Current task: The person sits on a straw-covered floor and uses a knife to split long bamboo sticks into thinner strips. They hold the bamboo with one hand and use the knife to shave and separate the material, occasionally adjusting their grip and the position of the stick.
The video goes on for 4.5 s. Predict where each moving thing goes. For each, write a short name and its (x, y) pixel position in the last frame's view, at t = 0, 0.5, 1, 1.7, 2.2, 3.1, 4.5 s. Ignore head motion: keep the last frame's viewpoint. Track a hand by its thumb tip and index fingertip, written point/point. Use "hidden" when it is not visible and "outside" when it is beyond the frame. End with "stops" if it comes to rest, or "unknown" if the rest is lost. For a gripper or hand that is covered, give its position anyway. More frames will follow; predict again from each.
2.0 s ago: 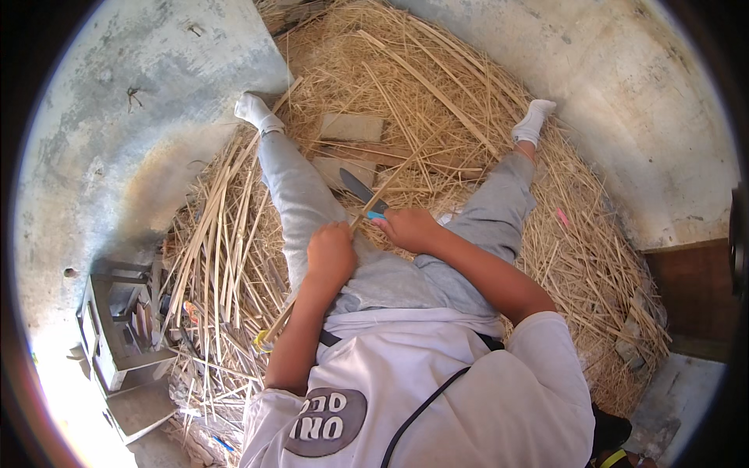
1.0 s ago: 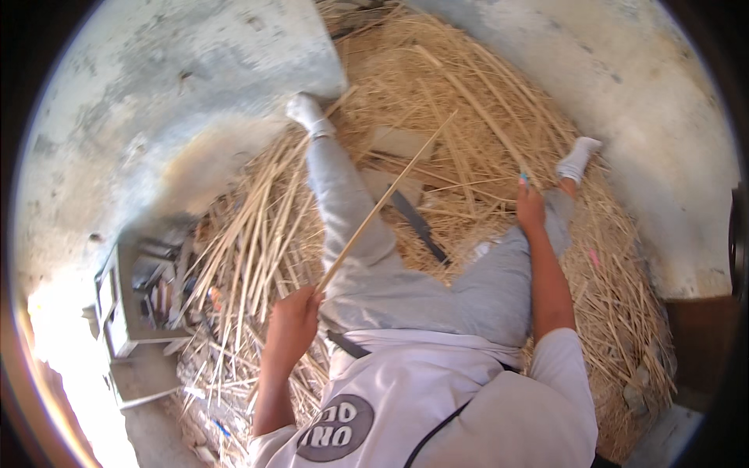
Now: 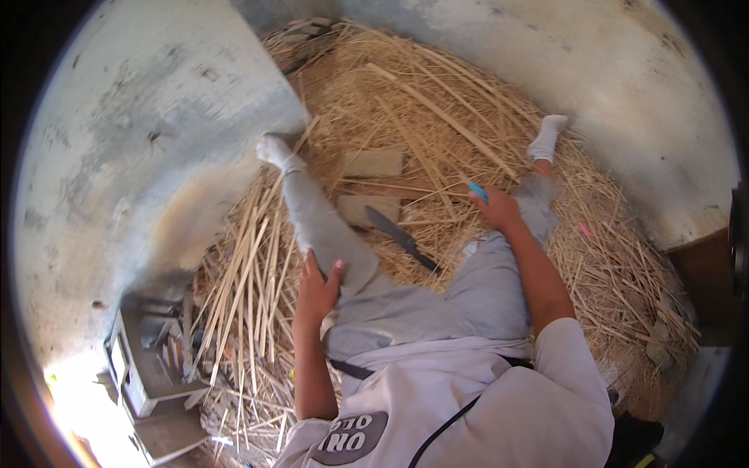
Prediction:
blue utility knife: (477, 191) (506, 173) (510, 177) (522, 162) (522, 162) (511, 160) (499, 198)
long bamboo slat: (453, 96) (453, 96) (453, 96) (453, 96) (453, 96) (455, 100) (364, 157)
left hand: (342, 265)/(305, 250) (342, 266)/(292, 250) (336, 267)/(286, 250) (336, 258)/(283, 235) (340, 256)/(287, 233) (342, 261)/(289, 238) (336, 138)/(329, 146)
right hand: (474, 194)/(485, 199) (502, 176)/(506, 183) (508, 183)/(513, 182) (517, 165)/(524, 157) (512, 165)/(524, 158) (508, 163)/(516, 167) (502, 201)/(495, 179)

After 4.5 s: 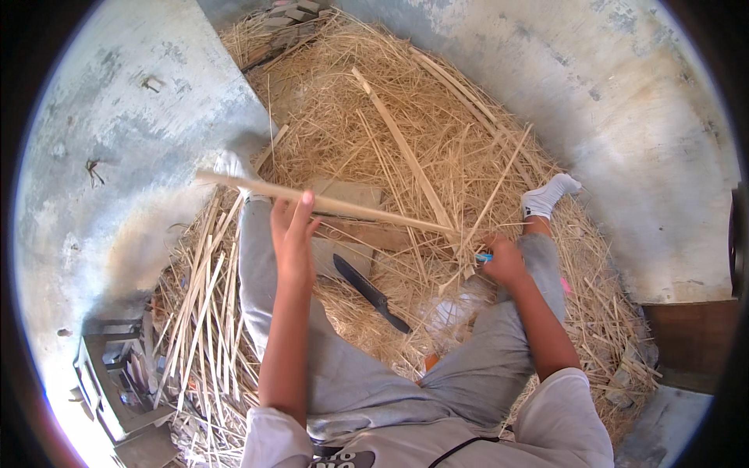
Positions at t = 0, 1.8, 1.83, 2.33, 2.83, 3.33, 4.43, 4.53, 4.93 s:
blue utility knife: (483, 257) (477, 239) (476, 234) (430, 191) (517, 355) (549, 411) (510, 264) (492, 241) (457, 243)
wide bamboo slat: (406, 150) (406, 150) (406, 150) (406, 150) (406, 150) (406, 150) (406, 150) (406, 150) (417, 162)
long bamboo slat: (334, 207) (432, 125) (432, 125) (445, 119) (568, 288) (643, 420) hidden hidden hidden
left hand: (298, 198)/(291, 194) (423, 371)/(422, 340) (417, 373)/(416, 343) (389, 360)/(382, 337) (391, 359)/(385, 336) (387, 348)/(382, 329) (391, 345)/(386, 328) (387, 343)/(382, 327) (389, 334)/(385, 329)
right hand: (487, 261)/(483, 235) (476, 241)/(483, 227) (472, 234)/(478, 220) (423, 198)/(428, 202) (509, 343)/(502, 344) (558, 396)/(557, 387) (509, 265)/(507, 267) (484, 242)/(480, 249) (453, 253)/(460, 251)

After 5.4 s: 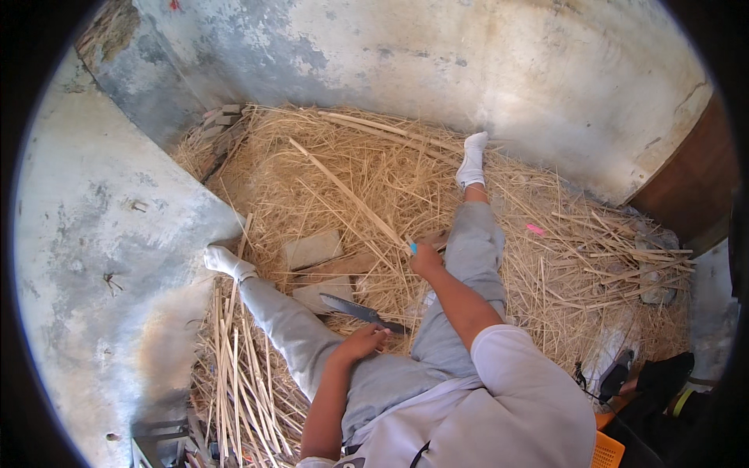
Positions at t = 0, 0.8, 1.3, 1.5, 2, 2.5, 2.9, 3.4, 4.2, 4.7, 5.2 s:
blue utility knife: (413, 248) (461, 214) (397, 337) (391, 340) (434, 257) (418, 360) (447, 450) outside outside (351, 423) (375, 364)
wide bamboo slat: (352, 197) (378, 188) (353, 261) (342, 253) (330, 243) (320, 251) (321, 253) (319, 253) (316, 246) (297, 228) (292, 237)
left hand: (388, 331)/(385, 335) (387, 322)/(385, 325) (366, 292)/(386, 305) (365, 302)/(371, 304) (342, 297)/(347, 302) (337, 301)/(343, 306) (336, 298)/(345, 306) (336, 301)/(342, 306) (331, 304)/(338, 310) (323, 303)/(332, 310) (321, 306)/(328, 314)
right hand: (412, 259)/(417, 251) (455, 217)/(460, 203) (396, 340)/(394, 329) (384, 349)/(385, 344) (422, 262)/(435, 256) (415, 391)/(405, 380) outside outside outside (338, 439)/(356, 437) (357, 381)/(371, 384)

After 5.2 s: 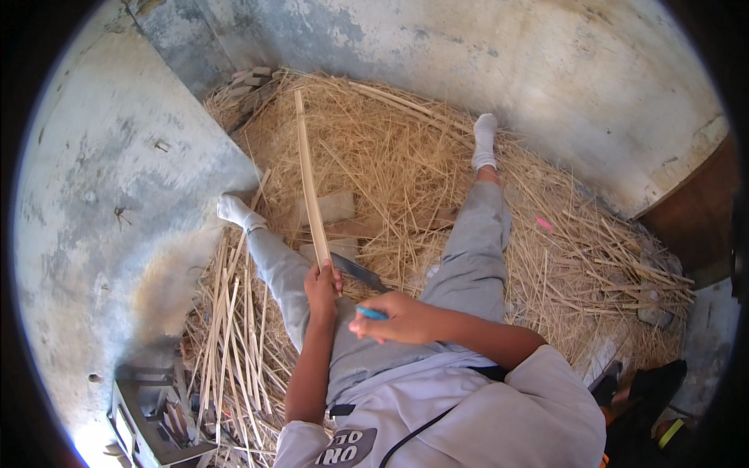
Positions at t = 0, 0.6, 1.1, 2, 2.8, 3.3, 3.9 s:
blue utility knife: (372, 314) (433, 183) (426, 176) (478, 192) (464, 205) (456, 215) (456, 219)
wide bamboo slat: (309, 187) (314, 203) (318, 196) (322, 205) (311, 215) stops
left hand: (326, 259)/(333, 268) (323, 268)/(330, 268) (323, 269)/(332, 269) (324, 267)/(333, 268) (310, 266)/(319, 263) (307, 268)/(316, 265) (310, 274)/(319, 268)
right hand: (353, 327)/(366, 336) (415, 175)/(415, 189) (413, 170)/(412, 181) (477, 197)/(481, 198) (468, 208)/(468, 208) (460, 216)/(460, 216) (455, 220)/(457, 219)

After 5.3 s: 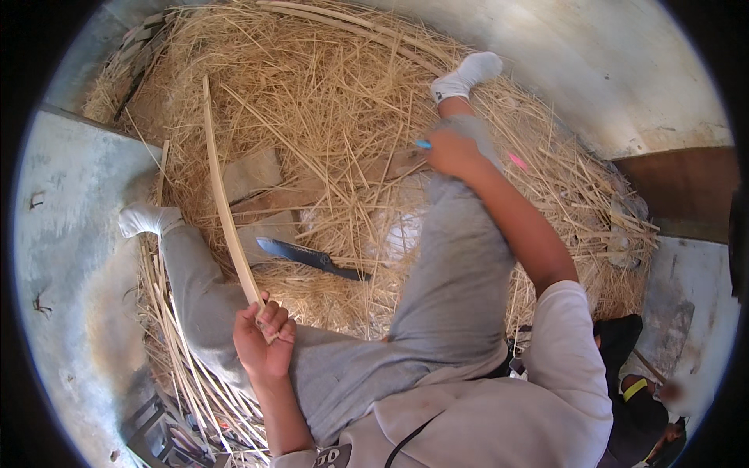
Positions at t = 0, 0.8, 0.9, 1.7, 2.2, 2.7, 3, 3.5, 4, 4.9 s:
blue utility knife: (424, 145) (429, 70) (428, 64) (438, 58) outside (463, 61) (459, 121) (360, 203) (371, 192) (359, 194)
wide bamboo slat: (221, 201) (238, 182) (236, 183) (236, 187) (245, 188) (233, 201) (222, 212) (232, 201) (237, 192) (247, 183)
narrow bamboo slat: (363, 33) (363, 33) (363, 33) (381, 40) outside (362, 43) (356, 75) (380, 94) stops
narrow bamboo slat: (370, 25) (370, 25) (370, 25) (385, 34) outside (362, 27) (362, 58) (387, 71) stops
left hand: (250, 306)/(261, 294) (295, 280)/(315, 287) (295, 283)/(315, 289) (307, 284)/(318, 287) (305, 283)/(321, 283) (289, 286)/(299, 285) (275, 287)/(289, 283) (288, 275)/(298, 273) (289, 265)/(299, 268) (304, 254)/(312, 259)
right hand: (430, 150)/(432, 149) (422, 76)/(428, 70) (421, 69)/(428, 65) (431, 67)/(441, 53) outside (456, 72)/(468, 52) (445, 129)/(455, 111) (348, 206)/(349, 203) (358, 194)/(360, 200) (352, 199)/(356, 209)

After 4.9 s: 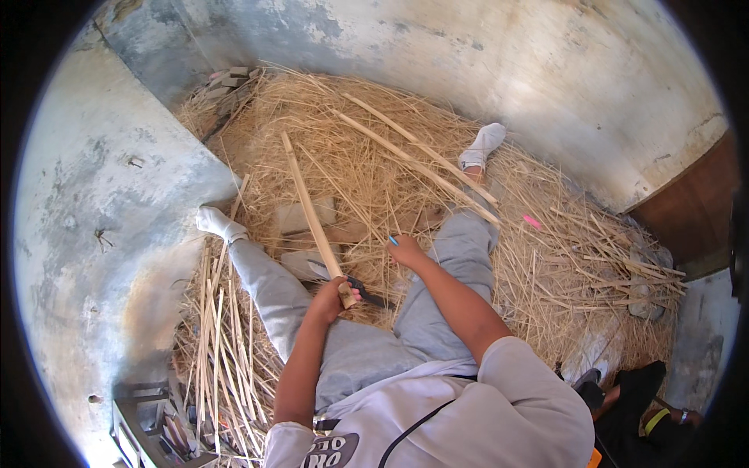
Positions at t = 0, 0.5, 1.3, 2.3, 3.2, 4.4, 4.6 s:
blue utility knife: (394, 241) (402, 219) (502, 199) (441, 201) (358, 260) stops
large black knife: (355, 287) (355, 287) (355, 287) (355, 287) (341, 264) (333, 267) (333, 259)
wide bamboo slat: (310, 214) (308, 213) (310, 211) (299, 221) (301, 218) (306, 232) (306, 230)
narrow bamboo slat: (419, 166) (419, 166) (419, 166) (398, 155) (408, 169) stops
left hand: (344, 277)/(350, 283) (345, 277)/(352, 284) (349, 276)/(355, 281) (317, 269)/(328, 275) (331, 290)/(332, 302) (319, 293)/(324, 301) (321, 291)/(326, 301)
right hand: (388, 244)/(391, 253) (405, 221)/(412, 222) (486, 190)/(492, 194) (446, 203)/(452, 203) (374, 277)/(383, 275) (354, 278)/(365, 277) (358, 273)/(369, 271)

